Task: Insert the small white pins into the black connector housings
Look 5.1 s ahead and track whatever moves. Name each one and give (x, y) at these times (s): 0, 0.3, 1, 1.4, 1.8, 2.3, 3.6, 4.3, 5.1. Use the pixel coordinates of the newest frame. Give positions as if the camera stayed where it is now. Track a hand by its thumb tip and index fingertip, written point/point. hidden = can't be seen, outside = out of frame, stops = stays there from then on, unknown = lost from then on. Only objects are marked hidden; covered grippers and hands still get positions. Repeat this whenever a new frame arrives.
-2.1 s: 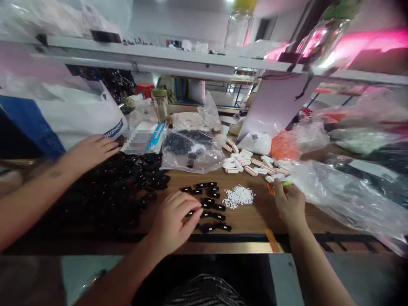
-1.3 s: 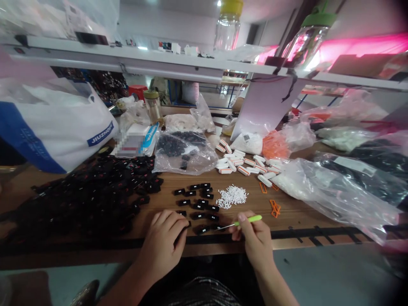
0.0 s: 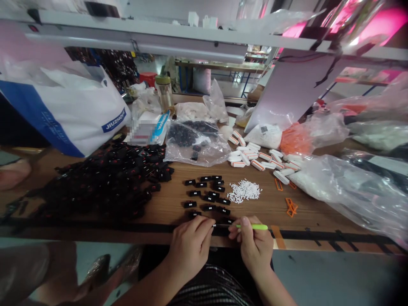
green-handled tweezers: (247, 226) (245, 226) (247, 229) (244, 229) (240, 229) (243, 230) (267, 228) (260, 226) (263, 228)
black connector housing: (212, 225) (212, 225) (212, 226) (212, 225) (213, 226) (213, 226) (231, 225) stops
left hand: (209, 229)/(216, 223) (210, 229)/(216, 222) (210, 227)/(214, 223) (209, 228)/(214, 223) (209, 228)/(214, 222) (209, 229)/(214, 223) (229, 227)/(233, 230) stops
right hand: (241, 219)/(233, 228) (237, 218)/(230, 229) (241, 220)/(230, 231) (236, 220)/(228, 230) (233, 225)/(226, 235) (235, 221)/(228, 232) (260, 217)/(250, 232) (252, 218)/(247, 230) (257, 217)/(247, 230)

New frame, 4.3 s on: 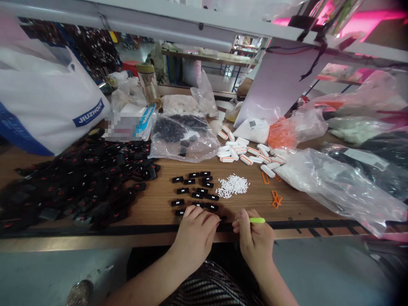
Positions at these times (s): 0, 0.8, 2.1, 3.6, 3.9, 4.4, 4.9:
green-handled tweezers: (247, 220) (249, 222) (240, 204) (233, 208) (246, 204) (243, 192) (236, 193)
left hand: (216, 222)/(221, 225) (216, 222)/(220, 225) (211, 207)/(215, 207) (209, 207)/(213, 206) (211, 207)/(215, 206) (209, 194)/(211, 197) (213, 197)/(213, 197)
right hand: (239, 213)/(234, 225) (243, 212)/(234, 225) (235, 197)/(228, 208) (227, 202)/(223, 211) (239, 195)/(230, 206) (237, 185)/(232, 195) (231, 186)/(226, 196)

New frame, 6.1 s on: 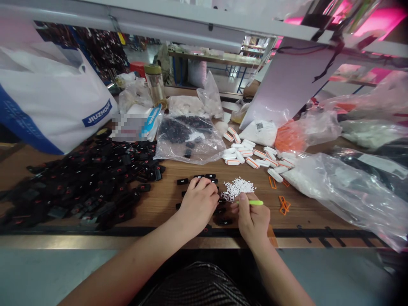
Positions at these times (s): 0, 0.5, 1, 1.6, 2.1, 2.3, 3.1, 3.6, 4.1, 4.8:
green-handled tweezers: (245, 202) (245, 201) (246, 201) (246, 202) (241, 199) (243, 199) (243, 199) (249, 200) (235, 212) (228, 220)
left hand: (219, 199)/(218, 201) (220, 199)/(218, 202) (218, 202)/(217, 202) (217, 203)/(214, 203) (218, 203)/(216, 203) (216, 202)/(215, 201) (204, 211)/(204, 209) (203, 211)/(203, 212) (206, 214)/(209, 212) (207, 215)/(208, 214)
right hand: (240, 195)/(233, 204) (240, 194)/(234, 204) (241, 193)/(234, 203) (242, 194)/(234, 204) (235, 193)/(231, 204) (236, 192)/(232, 202) (237, 193)/(231, 199) (240, 194)/(235, 206) (227, 206)/(220, 216) (220, 215)/(218, 224)

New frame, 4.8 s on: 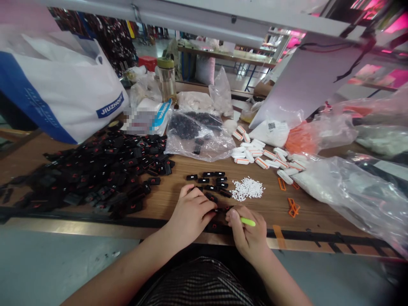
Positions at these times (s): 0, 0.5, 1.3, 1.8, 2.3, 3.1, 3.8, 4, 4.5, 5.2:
green-handled tweezers: (238, 218) (249, 214) (245, 215) (240, 217) (257, 218) (223, 212) (224, 214) (220, 211) stops
left hand: (216, 212)/(217, 211) (216, 212)/(219, 211) (216, 211)/(218, 211) (216, 211)/(218, 211) (208, 215)/(208, 208) (194, 213)/(199, 210) stops
right hand: (231, 212)/(228, 221) (241, 207)/(232, 214) (238, 207)/(229, 215) (230, 209)/(226, 218) (250, 208)/(238, 216) (216, 208)/(210, 216) (217, 207)/(211, 215) (213, 207)/(208, 215) (214, 205)/(208, 213) (212, 204)/(208, 213)

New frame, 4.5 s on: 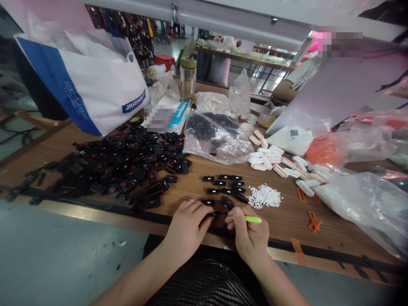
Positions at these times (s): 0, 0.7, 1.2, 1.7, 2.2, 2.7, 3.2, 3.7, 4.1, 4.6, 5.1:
green-handled tweezers: (242, 218) (240, 216) (252, 211) (234, 205) (234, 206) (235, 204) (232, 205) (275, 206) (292, 214) (288, 212) (280, 211)
left hand: (210, 216)/(214, 214) (210, 215)/(214, 214) (211, 216)/(216, 210) (205, 206)/(211, 203) (205, 206)/(211, 203) (206, 206)/(209, 203) (205, 206)/(210, 204) (206, 206)/(210, 202) (227, 202)/(227, 208) (231, 202)/(229, 206) (230, 209)/(232, 205)
right hand: (234, 211)/(227, 218) (232, 209)/(226, 217) (243, 202)/(234, 212) (228, 199)/(222, 205) (228, 199)/(222, 206) (228, 198)/(222, 205) (226, 199)/(220, 205) (268, 196)/(255, 203) (286, 201)/(269, 204) (283, 201)/(267, 206) (277, 200)/(261, 205)

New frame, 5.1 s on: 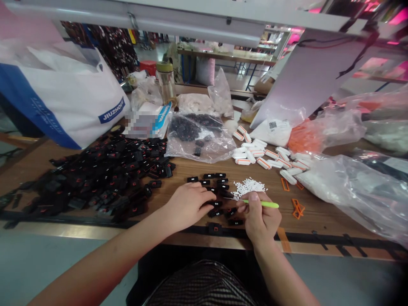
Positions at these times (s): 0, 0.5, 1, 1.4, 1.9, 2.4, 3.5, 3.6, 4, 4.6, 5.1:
green-handled tweezers: (257, 202) (244, 203) (243, 203) (243, 204) (240, 205) (241, 204) (255, 203) (257, 199) (240, 190) (236, 193) (230, 194)
left hand: (213, 207)/(216, 203) (216, 207)/(218, 202) (216, 206)/(218, 203) (216, 206)/(218, 203) (216, 206)/(218, 203) (216, 206)/(218, 203) (216, 207)/(216, 203) (209, 196)/(211, 195) (212, 194)/(209, 193) (213, 198)/(210, 198) (214, 198)/(210, 198)
right hand: (253, 192)/(241, 199) (238, 195)/(230, 205) (238, 196)/(230, 206) (237, 195)/(229, 206) (234, 199)/(229, 208) (234, 197)/(228, 207) (249, 193)/(238, 202) (248, 190)/(238, 199) (233, 184)/(228, 193) (229, 187)/(225, 195) (224, 189)/(222, 198)

